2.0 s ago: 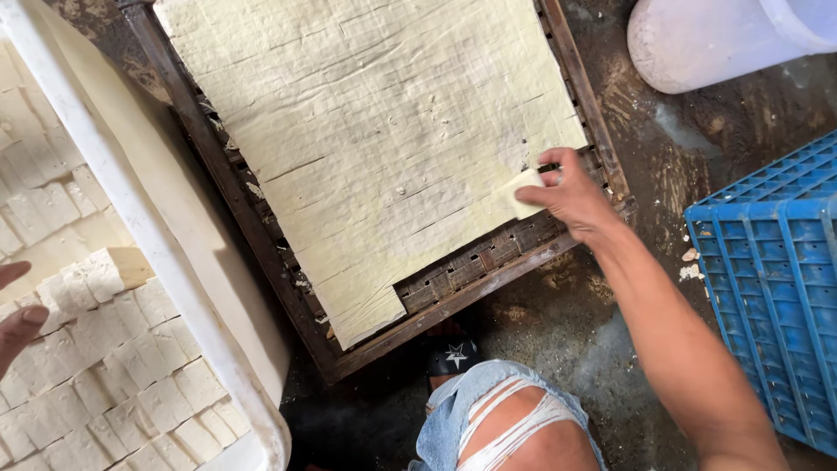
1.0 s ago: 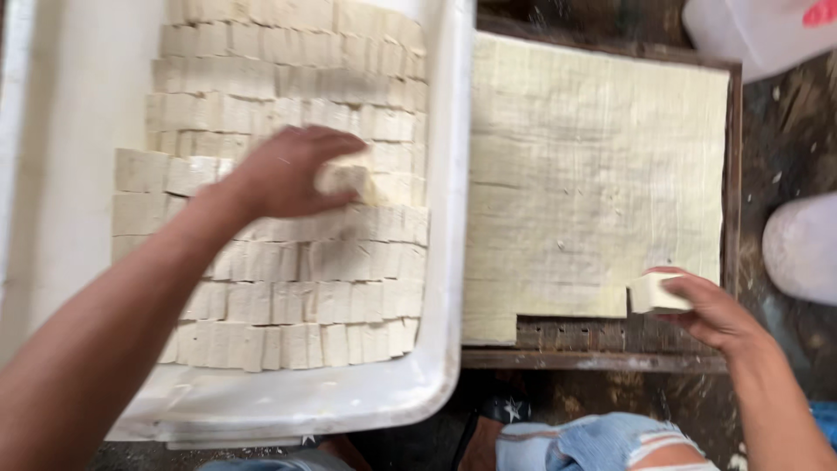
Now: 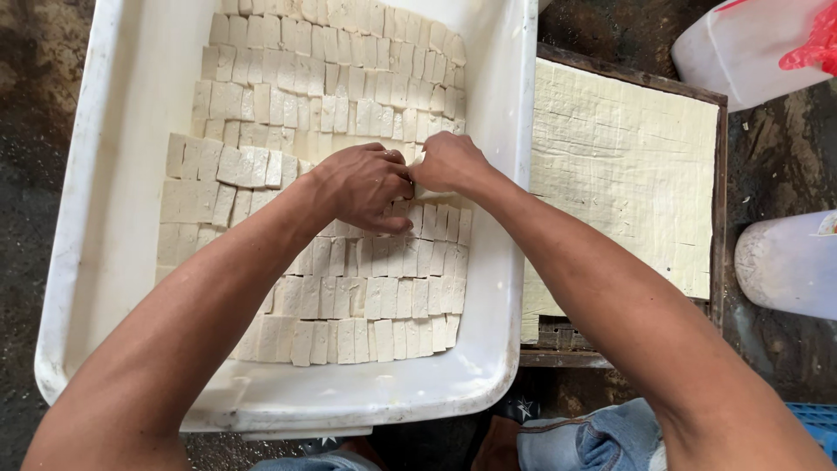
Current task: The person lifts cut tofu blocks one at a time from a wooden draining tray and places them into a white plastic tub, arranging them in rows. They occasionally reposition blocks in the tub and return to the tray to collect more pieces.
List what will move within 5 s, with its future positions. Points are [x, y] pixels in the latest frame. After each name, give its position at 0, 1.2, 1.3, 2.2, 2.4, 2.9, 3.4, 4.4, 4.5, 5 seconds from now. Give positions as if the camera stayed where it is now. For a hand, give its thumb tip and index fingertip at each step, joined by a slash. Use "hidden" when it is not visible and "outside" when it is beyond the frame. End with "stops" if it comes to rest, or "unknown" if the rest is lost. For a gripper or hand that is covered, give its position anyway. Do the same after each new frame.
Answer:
stack of white tofu blocks: [622, 306] [622, 306] [622, 306] [610, 313] [607, 314] [623, 301] hidden hidden hidden hidden
left hand: [408, 226]/[398, 203] [453, 252]/[477, 197] [452, 253]/[472, 210] [457, 239]/[457, 203] [459, 231]/[460, 189] [467, 243]/[472, 203] [463, 251]/[440, 221] [464, 199]/[461, 171] [467, 199]/[461, 172] [474, 205]/[465, 177]
right hand: [407, 174]/[431, 163] [654, 249]/[655, 214] [669, 290]/[683, 271] [619, 314]/[626, 303] [610, 311]/[619, 306] [619, 298]/[636, 273] [468, 155]/[472, 141] [471, 135]/[458, 108] [519, 149]/[508, 125] [731, 277]/[759, 270]

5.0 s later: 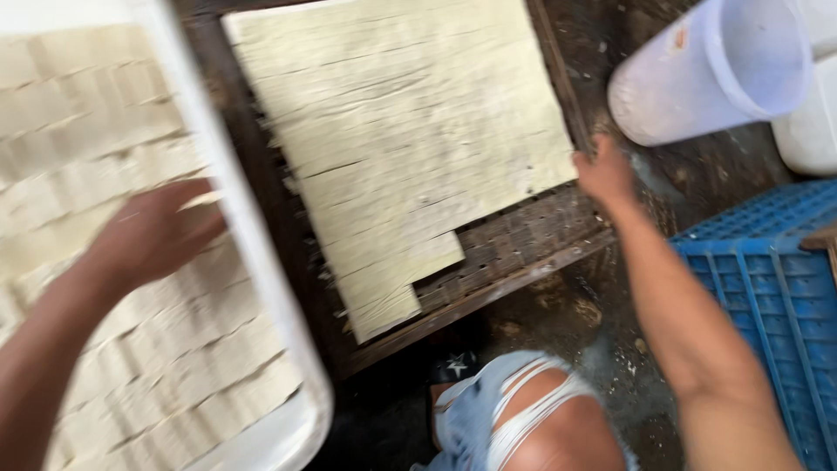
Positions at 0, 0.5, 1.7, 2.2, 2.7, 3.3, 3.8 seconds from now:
stack of white tofu blocks: [564, 167] [574, 162] [545, 172] [536, 173] [527, 183] [515, 175] [3, 175]
left hand: [227, 219]/[214, 188] [159, 260]/[144, 229] [155, 345]/[127, 313] [153, 344]/[126, 309] [155, 334]/[128, 301] [99, 391]/[58, 351] [76, 464]/[37, 410]
right hand: [568, 148]/[592, 127] [570, 161]/[575, 150] [540, 174]/[551, 166] [527, 177]/[547, 150] [521, 180]/[523, 189] [519, 163]/[506, 156] [55, 134]/[31, 130]

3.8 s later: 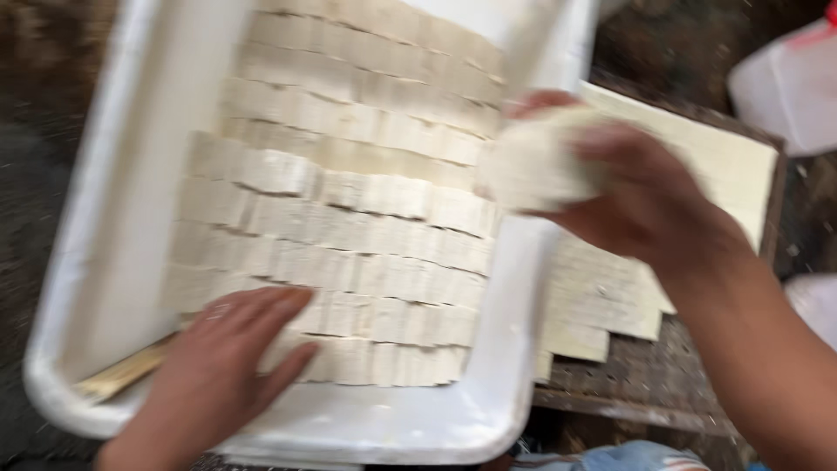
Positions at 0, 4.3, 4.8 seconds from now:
stack of white tofu blocks: hidden [711, 306] [684, 304]
right hand: [579, 151]/[523, 125] [708, 304]/[742, 293] [697, 302]/[693, 301]

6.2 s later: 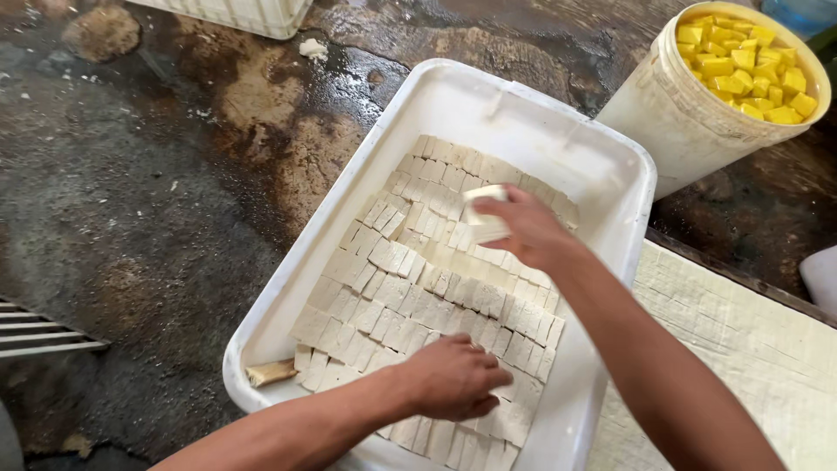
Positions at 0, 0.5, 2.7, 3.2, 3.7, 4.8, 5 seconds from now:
stack of white tofu blocks: [487, 213] [414, 226] hidden hidden [412, 242] stops
stack of white tofu blocks: hidden hidden outside outside [761, 455] [737, 445] [731, 442]
left hand: [491, 406]/[496, 389] [492, 439]/[504, 434] unknown
right hand: [478, 201]/[478, 193] [398, 222]/[425, 211] outside [804, 470]/outside [785, 457]/[809, 459] [769, 447]/[769, 450] [765, 443]/[752, 447]

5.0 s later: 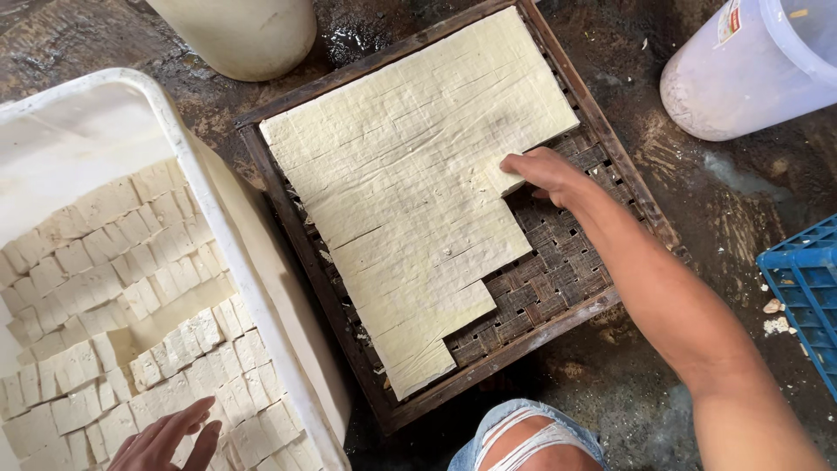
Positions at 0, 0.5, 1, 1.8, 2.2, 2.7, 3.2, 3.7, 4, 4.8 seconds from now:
stack of white tofu blocks: [505, 175] [515, 167] [121, 225] [105, 325] [114, 338] [136, 340] stops
stack of white tofu blocks: hidden hidden hidden hidden hidden [456, 274] [510, 247] [483, 265] [480, 265] [492, 218]
left hand: [218, 422]/[206, 403] [221, 431]/[215, 400] [17, 356]/[8, 327] [87, 339]/[102, 324] [105, 352]/[113, 343] [98, 337]/[85, 314] unknown
right hand: [503, 165]/[509, 170] [511, 139]/[502, 143] [97, 204]/[91, 203] [87, 351]/[134, 314] [96, 362]/[133, 334] [376, 198]/[397, 143] [506, 242]/[532, 224] [480, 258]/[504, 241] [476, 261]/[494, 253] [490, 217]/[502, 215]

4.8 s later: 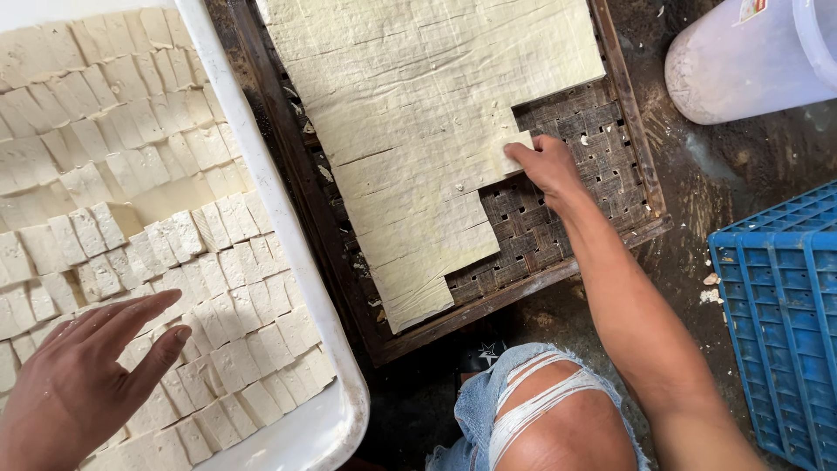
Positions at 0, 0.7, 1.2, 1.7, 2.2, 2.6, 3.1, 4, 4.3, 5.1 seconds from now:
stack of white tofu blocks: [515, 152] [497, 158] [479, 158] [273, 52] [144, 178] [130, 197] [158, 203] [144, 205] stops
stack of white tofu blocks: hidden hidden hidden hidden hidden hidden hidden [478, 244] [479, 249] [454, 257]
left hand: [185, 337]/[172, 296] [176, 339]/[161, 299] [170, 335]/[149, 293] [108, 335]/[94, 297] [100, 351]/[84, 305] [110, 359]/[92, 313] [112, 359]/[96, 311] [142, 336]/[125, 298] [155, 343]/[142, 305] [150, 347]/[129, 310]
right hand: [507, 153]/[516, 154] [492, 150]/[503, 151] [473, 159]/[483, 132] [349, 8]/[301, 21] [120, 189]/[140, 150] [91, 205]/[132, 182] [128, 212]/[124, 181] [475, 257]/[501, 224] [478, 241]/[495, 223] [449, 255]/[473, 238]

